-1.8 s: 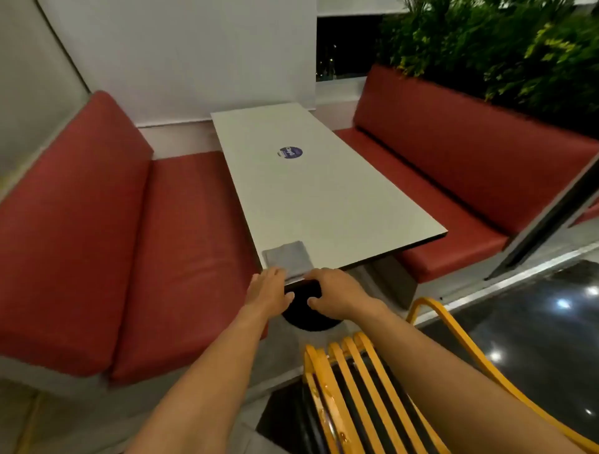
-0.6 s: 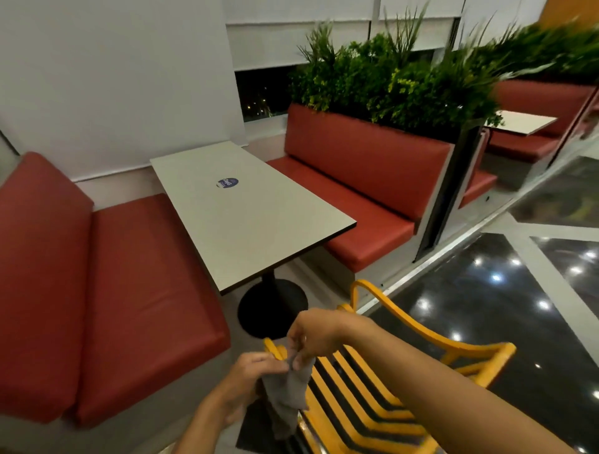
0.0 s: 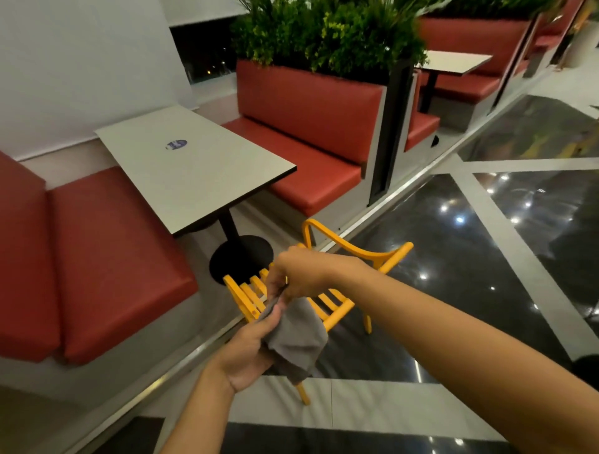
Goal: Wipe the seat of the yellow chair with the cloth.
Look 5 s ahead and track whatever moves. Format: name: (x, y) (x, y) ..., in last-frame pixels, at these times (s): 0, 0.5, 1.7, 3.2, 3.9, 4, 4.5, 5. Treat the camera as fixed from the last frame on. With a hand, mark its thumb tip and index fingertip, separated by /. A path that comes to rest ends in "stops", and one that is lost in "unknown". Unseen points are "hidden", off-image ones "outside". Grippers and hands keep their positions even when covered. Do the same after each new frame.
grey cloth: (296, 335) (293, 323) (386, 276) (417, 238) (347, 305) (351, 300) (408, 244) (348, 299)
left hand: (279, 308)/(295, 300) (299, 319)/(294, 308) (393, 290)/(374, 283) (426, 248)/(413, 237) (352, 313)/(352, 322) (356, 307)/(358, 317) (417, 254)/(410, 256) (353, 307)/(356, 313)
right hand: (279, 304)/(271, 299) (298, 306)/(296, 292) (390, 250)/(389, 256) (421, 223)/(418, 223) (396, 232)/(392, 234) (396, 232)/(392, 233) (385, 226)/(381, 229) (353, 256)/(351, 260)

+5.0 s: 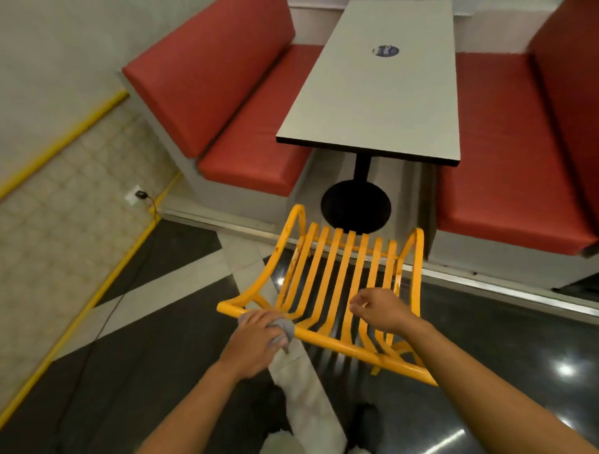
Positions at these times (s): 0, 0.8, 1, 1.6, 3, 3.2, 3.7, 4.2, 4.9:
grey cloth: (279, 328) (222, 312) (237, 301) (261, 277) (257, 284) (264, 273) (288, 223) (261, 288) (296, 221)
left hand: (285, 338)/(288, 344) (233, 289)/(242, 298) (238, 293)/(243, 294) (263, 278)/(271, 282) (266, 279)/(267, 287) (271, 264)/(275, 272) (293, 210)/(295, 223) (267, 275)/(269, 285) (291, 218)/(294, 223)
right hand: (352, 305)/(351, 306) (269, 293)/(270, 295) (270, 282)/(270, 287) (271, 269)/(273, 279) (289, 255)/(286, 258) (283, 260)/(282, 263) (269, 263)/(273, 270) (282, 249)/(284, 258) (275, 229)/(280, 240)

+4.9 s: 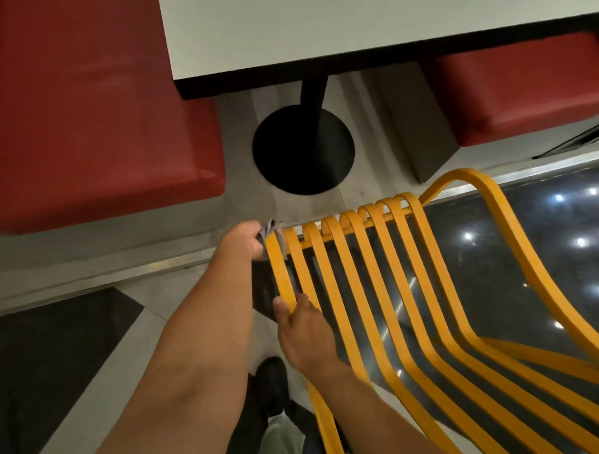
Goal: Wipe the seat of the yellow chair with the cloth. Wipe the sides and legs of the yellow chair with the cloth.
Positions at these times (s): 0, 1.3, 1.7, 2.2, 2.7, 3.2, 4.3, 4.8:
grey cloth: (271, 232) outside outside (287, 413) (222, 430) (243, 377) (306, 404) (315, 380)
left hand: (259, 231)/(270, 236) outside/(337, 444) outside (271, 399)/(291, 405) (226, 434)/(242, 410) (242, 352)/(242, 369) (304, 399)/(314, 395) (322, 390)/(325, 392)
right hand: (279, 298)/(290, 302) (337, 420)/(349, 407) outside outside (224, 445)/(243, 413) (251, 409)/(266, 397) (300, 418)/(305, 422) (306, 422)/(330, 426)

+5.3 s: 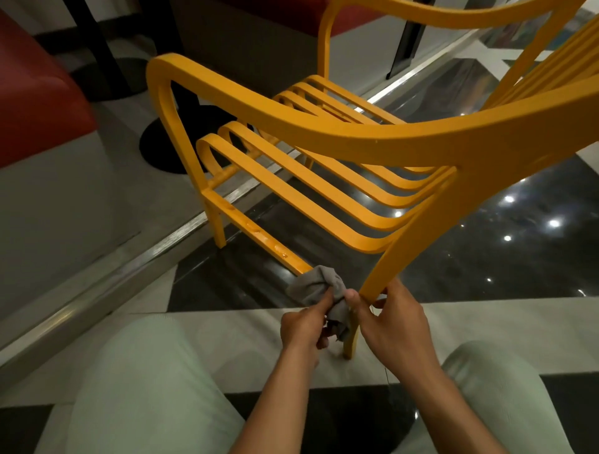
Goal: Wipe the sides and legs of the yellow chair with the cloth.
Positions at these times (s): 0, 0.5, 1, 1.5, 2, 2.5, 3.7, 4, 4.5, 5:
grey cloth: (320, 292) (323, 285) (261, 234) (272, 247) (275, 242) (221, 202) (298, 257) (248, 211) (256, 258) hidden
left hand: (339, 289)/(331, 309) (350, 286)/(349, 290) (269, 223)/(270, 232) (274, 235)/(288, 239) (277, 223)/(275, 235) (215, 174)/(226, 187) (344, 282)/(332, 293) (270, 220)/(262, 233) (249, 221)/(254, 239) unknown
right hand: (347, 290)/(364, 292) (348, 282)/(363, 283) (355, 282)/(358, 289) (353, 278)/(354, 283) (354, 277)/(353, 284) (349, 276)/(347, 280) (347, 273)/(351, 281) (350, 275)/(352, 282) (333, 289)/(354, 284) unknown

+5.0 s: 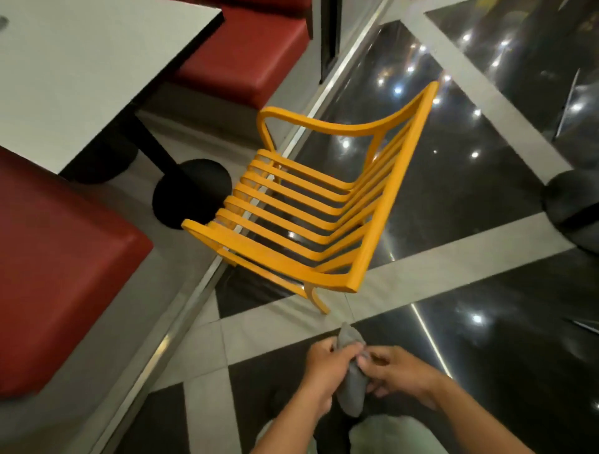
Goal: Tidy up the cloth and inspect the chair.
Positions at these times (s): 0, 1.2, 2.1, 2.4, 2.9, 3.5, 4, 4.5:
grey cloth: (351, 371) outside outside outside outside outside outside outside
left hand: (363, 349)/(360, 354) (546, 5)/(519, 33) outside outside outside outside outside outside
right hand: (354, 357)/(353, 365) outside outside outside outside outside outside outside

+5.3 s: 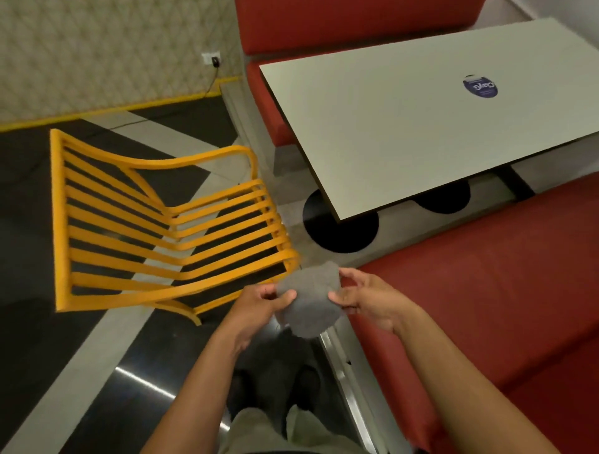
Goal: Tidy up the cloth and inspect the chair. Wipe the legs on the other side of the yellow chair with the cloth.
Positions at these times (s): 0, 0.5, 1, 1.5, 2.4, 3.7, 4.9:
grey cloth: (310, 300) (276, 297) (233, 329) (230, 340) (267, 285) (214, 309) (234, 295)
left hand: (296, 290)/(300, 289) (266, 310)/(262, 282) (222, 330)/(232, 323) (223, 329)/(230, 335) (281, 282)/(273, 273) (221, 305)/(216, 297) (221, 295)/(232, 290)
right hand: (327, 299)/(330, 274) (293, 307)/(290, 280) (254, 320)/(258, 321) (239, 320)/(242, 314) (287, 276)/(295, 265) (290, 272)/(294, 267) (291, 271)/(294, 264)

